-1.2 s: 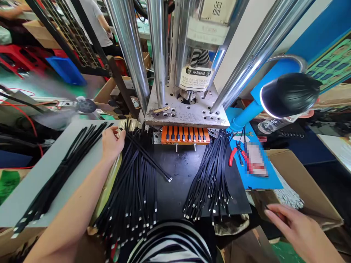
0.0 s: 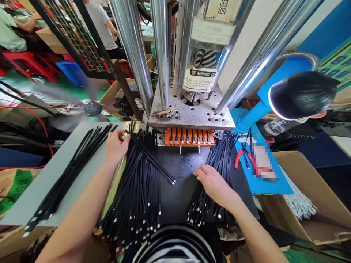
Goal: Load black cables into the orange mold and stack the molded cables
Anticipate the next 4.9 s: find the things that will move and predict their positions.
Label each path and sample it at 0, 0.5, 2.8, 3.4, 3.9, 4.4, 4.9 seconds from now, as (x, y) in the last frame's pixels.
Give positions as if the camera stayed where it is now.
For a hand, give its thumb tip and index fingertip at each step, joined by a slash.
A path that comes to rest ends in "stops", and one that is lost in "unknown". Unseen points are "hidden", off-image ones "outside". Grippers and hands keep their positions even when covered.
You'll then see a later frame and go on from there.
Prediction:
bunch of molded black cables: (189, 137) (189, 137) (190, 134) (157, 181) (48, 146) hidden hidden
pair of black cables: (152, 159) (152, 158) (156, 167) (150, 161) (145, 155) (133, 159) (185, 129)
left hand: (128, 136)/(125, 133) (129, 136)/(125, 133) (201, 116)/(206, 116) (151, 192)/(168, 195) (65, 151)/(61, 155) (127, 163)/(132, 160) (175, 119)/(180, 112)
right hand: (200, 176)/(196, 178) (282, 225)/(277, 220) (220, 113)/(216, 114) (211, 156)/(211, 153) (152, 166)/(153, 163) (143, 169)/(144, 171) (171, 128)/(174, 136)

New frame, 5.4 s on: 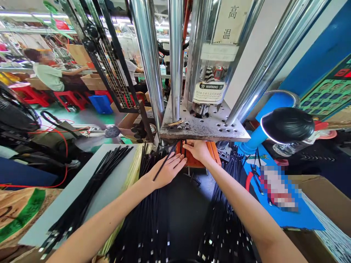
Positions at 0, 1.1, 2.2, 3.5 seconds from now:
pair of black cables: (169, 156) (182, 154) (183, 149) (183, 149)
pair of black cables: hidden hidden (226, 165) (200, 163)
left hand: (178, 168)/(187, 161) (175, 142)/(174, 142) (167, 152)/(168, 152) (190, 171)/(195, 164)
right hand: (184, 146)/(184, 148) (209, 151)/(211, 153) (226, 165)/(225, 165) (190, 140)/(191, 148)

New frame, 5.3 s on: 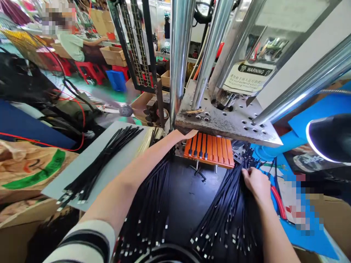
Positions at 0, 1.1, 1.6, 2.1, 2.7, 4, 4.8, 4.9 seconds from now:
pair of black cables: (204, 146) hidden hidden (215, 144) stops
pair of black cables: (240, 180) (220, 171) (241, 142) (218, 158) (217, 146) (213, 149) (219, 145) (219, 145)
left hand: (197, 129)/(195, 126) (248, 163)/(235, 168) (284, 152)/(272, 138) (208, 166)/(216, 160) (222, 158)/(222, 144) (215, 131)/(213, 129) (188, 154)/(187, 156) (197, 158)/(197, 160)
right hand: (242, 169)/(245, 174) (219, 174)/(216, 183) (219, 147)/(221, 156) (218, 142)/(215, 144) (220, 131)/(218, 128) (228, 140)/(229, 147) (231, 178)/(230, 179) (224, 179)/(221, 182)

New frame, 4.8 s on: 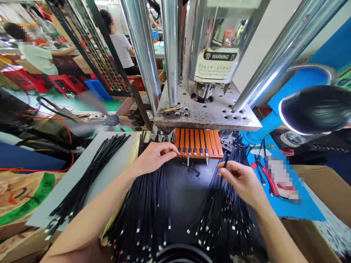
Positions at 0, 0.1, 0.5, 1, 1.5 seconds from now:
pair of black cables: (220, 179) (214, 178) (213, 163) (226, 145) (209, 143)
left hand: (175, 153)/(175, 155) (184, 155)/(184, 158) (235, 157)/(227, 158) (279, 99)/(257, 116) (209, 162)/(218, 155)
right hand: (221, 169)/(220, 169) (213, 171)/(211, 174) (216, 157)/(213, 172) (208, 164)/(211, 169) (212, 130)/(213, 136)

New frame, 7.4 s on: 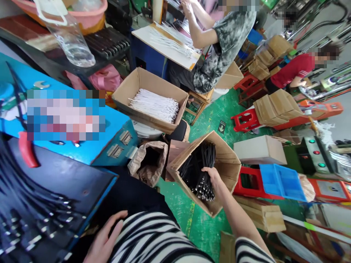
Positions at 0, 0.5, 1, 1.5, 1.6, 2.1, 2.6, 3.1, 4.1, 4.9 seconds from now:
large bundle of black cables: (206, 172) (222, 186) (212, 183) (223, 187) (225, 187) (173, 176) outside outside outside outside
left hand: (123, 221)/(125, 215) (210, 179)/(209, 190) (210, 181)/(208, 183) (204, 168)/(203, 161) (210, 169)/(207, 169) (185, 207)/(155, 175) outside outside unknown
right hand: (203, 165)/(203, 167) (216, 182)/(216, 179) unknown

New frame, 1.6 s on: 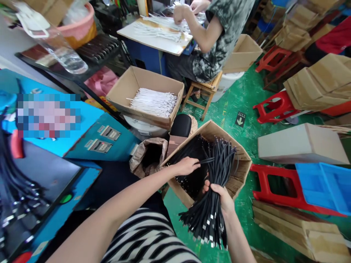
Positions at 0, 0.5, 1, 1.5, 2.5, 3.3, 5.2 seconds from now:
large bundle of black cables: (215, 190) (94, 172) outside outside outside stops
left hand: (200, 166)/(200, 166) (112, 212)/(92, 170) outside outside outside unknown
right hand: (211, 185)/(210, 178) (83, 192)/(99, 166) outside outside unknown

